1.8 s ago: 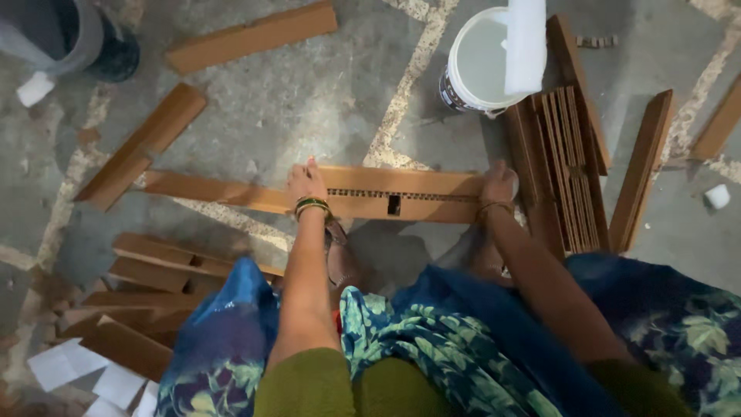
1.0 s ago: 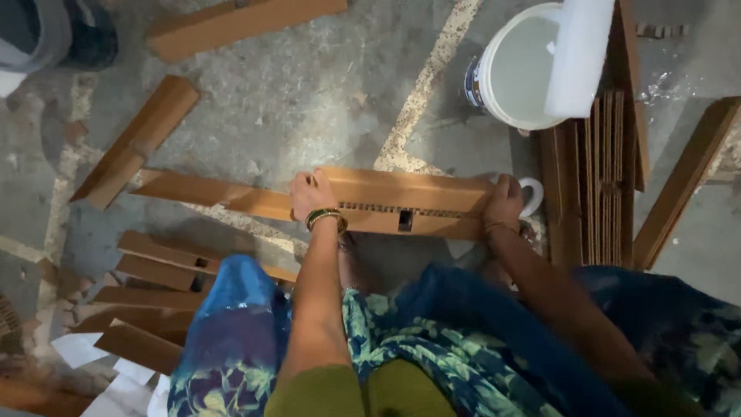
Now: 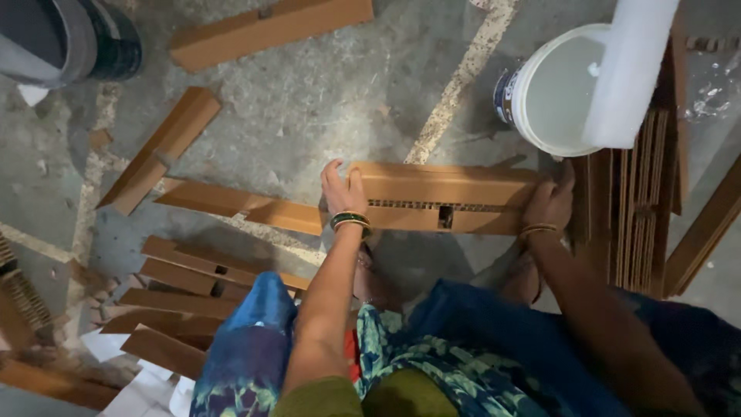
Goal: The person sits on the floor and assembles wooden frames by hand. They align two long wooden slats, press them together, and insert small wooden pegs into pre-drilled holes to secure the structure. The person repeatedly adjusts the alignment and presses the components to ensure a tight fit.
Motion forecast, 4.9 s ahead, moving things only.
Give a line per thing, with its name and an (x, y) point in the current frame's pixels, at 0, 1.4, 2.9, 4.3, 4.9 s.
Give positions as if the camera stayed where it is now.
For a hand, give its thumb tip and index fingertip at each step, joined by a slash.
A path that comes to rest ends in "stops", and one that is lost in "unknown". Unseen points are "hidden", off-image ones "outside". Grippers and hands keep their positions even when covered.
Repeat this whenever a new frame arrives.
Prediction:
long brown slotted cardboard assembly: (447, 200) (440, 202) (449, 205) (435, 187) (439, 194)
left hand: (355, 169)/(338, 160) (390, 226)/(398, 179) (399, 238)/(394, 172) (342, 149)/(340, 155) (350, 146)/(334, 137)
right hand: (549, 175)/(571, 156) (484, 233)/(489, 182) (484, 247)/(502, 181) (542, 169)/(548, 168) (547, 167)/(560, 155)

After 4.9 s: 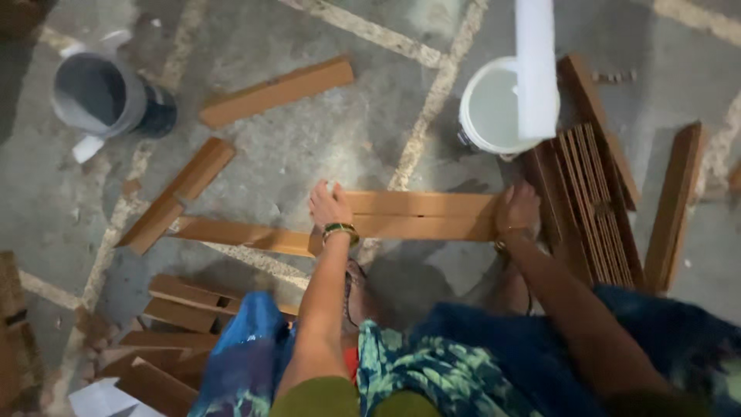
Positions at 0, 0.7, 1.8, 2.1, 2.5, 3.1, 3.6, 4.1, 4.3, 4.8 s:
long brown slotted cardboard assembly: (421, 215) (424, 208) (423, 210) (420, 221) (430, 219) (426, 226) (423, 210) (420, 210) (418, 204) (413, 198)
left hand: (340, 180)/(326, 175) (399, 196)/(390, 189) (457, 216)/(453, 196) (454, 237)/(449, 194) (426, 245)/(427, 202) (424, 260)/(434, 205) (391, 212)/(375, 184) (402, 207)/(389, 180) (430, 210)/(418, 180) (427, 204)/(416, 173)
right hand: (510, 181)/(521, 172) (461, 194)/(465, 189) (470, 206)/(476, 182) (459, 207)/(472, 184) (429, 221)/(434, 191) (431, 224)/(439, 198) (460, 201)/(474, 172) (470, 197)/(480, 180) (474, 192)/(483, 177) (472, 182)/(484, 163)

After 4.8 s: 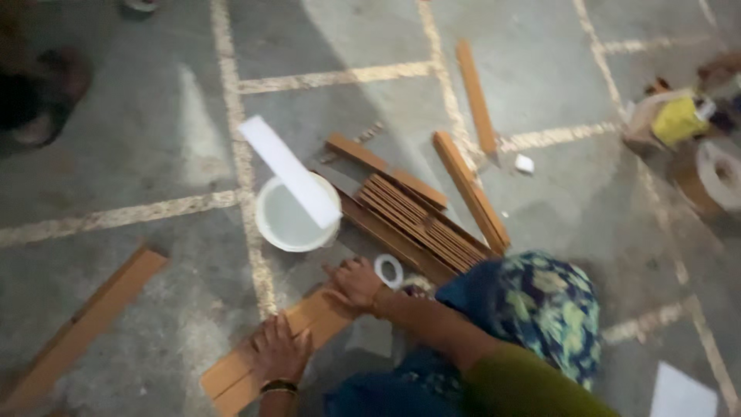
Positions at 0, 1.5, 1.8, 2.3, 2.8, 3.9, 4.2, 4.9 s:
left hand: (307, 333)/(279, 314) (220, 350)/(226, 366) (211, 378)/(216, 378) (209, 361)/(229, 374) (206, 375)/(214, 379) (214, 378)/(213, 372) (198, 366)/(194, 377) (273, 325)/(268, 326)
right hand: (327, 293)/(328, 266) (349, 257)/(361, 257) (351, 266)/(358, 261) (348, 258)/(362, 257) (350, 266)/(365, 260) (350, 259)/(361, 251) (338, 261)/(347, 252) (318, 298)/(318, 273)

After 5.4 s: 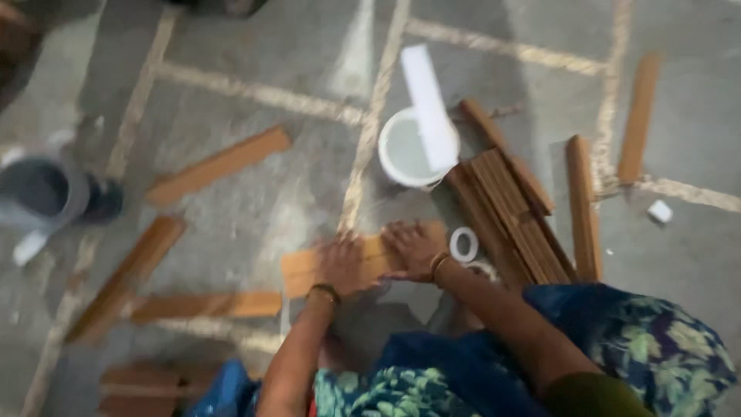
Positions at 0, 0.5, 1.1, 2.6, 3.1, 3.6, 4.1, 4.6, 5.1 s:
long brown slotted cardboard assembly: (366, 261) (366, 255) (372, 256) (362, 244) (353, 254) (360, 246) (368, 245) (359, 238) (352, 248)
left hand: (375, 285)/(356, 238) (365, 269)/(364, 233) (357, 282)/(348, 235) (408, 257)/(399, 219) (411, 266)/(403, 215) (417, 258)/(412, 212) (367, 261)/(354, 221) (348, 262)/(326, 218) (310, 244)/(272, 229)
right hand: (386, 279)/(387, 229) (397, 277)/(381, 228) (377, 286)/(368, 237) (411, 260)/(405, 210) (404, 227)/(420, 199) (422, 224)/(427, 215) (395, 263)/(393, 218) (376, 254)/(368, 217) (388, 229)/(402, 192)

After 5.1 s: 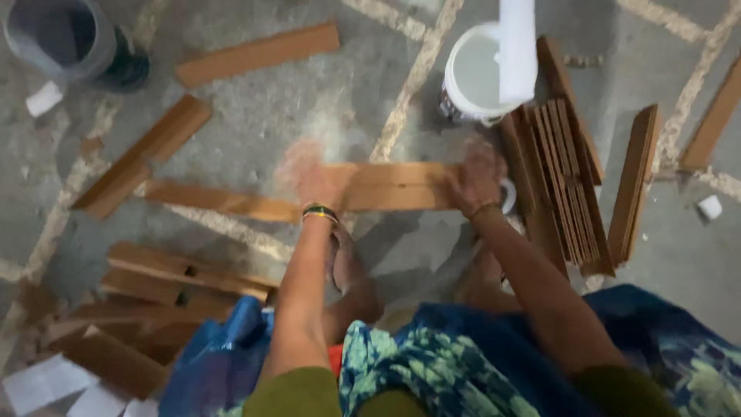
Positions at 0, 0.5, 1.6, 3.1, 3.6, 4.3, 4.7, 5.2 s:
left hand: (354, 171)/(319, 145) (324, 154)/(315, 150) (374, 164)/(368, 163) (445, 180)/(450, 148) (442, 182)/(434, 167) (354, 184)/(340, 166) (354, 180)/(340, 162) (389, 179)/(377, 149)
right hand: (440, 176)/(466, 140) (472, 156)/(493, 136) (391, 169)/(392, 142) (451, 173)/(463, 138) (448, 166)/(462, 145) (458, 169)/(466, 150) (461, 165)/(466, 148) (427, 178)/(435, 141)

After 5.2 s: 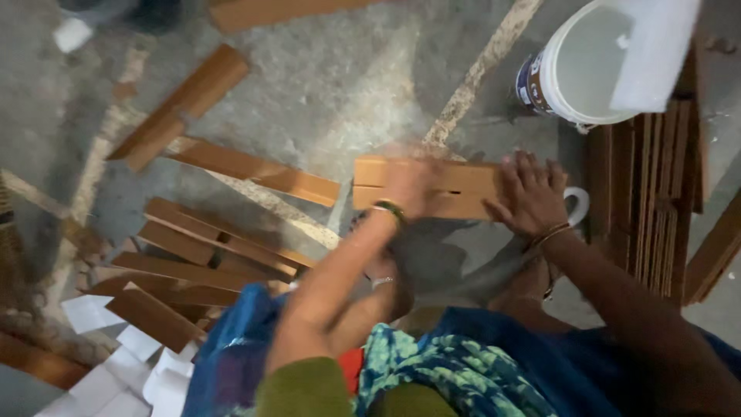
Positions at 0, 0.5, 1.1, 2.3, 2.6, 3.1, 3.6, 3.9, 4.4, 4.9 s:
long brown slotted cardboard assembly: (455, 190) (451, 174) (467, 190) (466, 201) (464, 188) (471, 176) (470, 187) (475, 177) stops
left hand: (444, 196)/(435, 159) (432, 179)/(419, 150) (381, 158)/(367, 153) (433, 180)/(427, 170) (460, 162)/(455, 155) (466, 154)/(460, 150) (457, 202)/(441, 149) (463, 186)/(448, 135) (460, 195)/(446, 144) (465, 193)/(450, 143)
right hand: (486, 200)/(503, 159) (487, 195)/(502, 155) (580, 194)/(588, 179) (511, 205)/(534, 181) (469, 161)/(477, 138) (478, 156)/(486, 133) (474, 206)/(505, 149) (479, 195)/(507, 141) (494, 162)/(512, 137) (506, 157)/(519, 160)

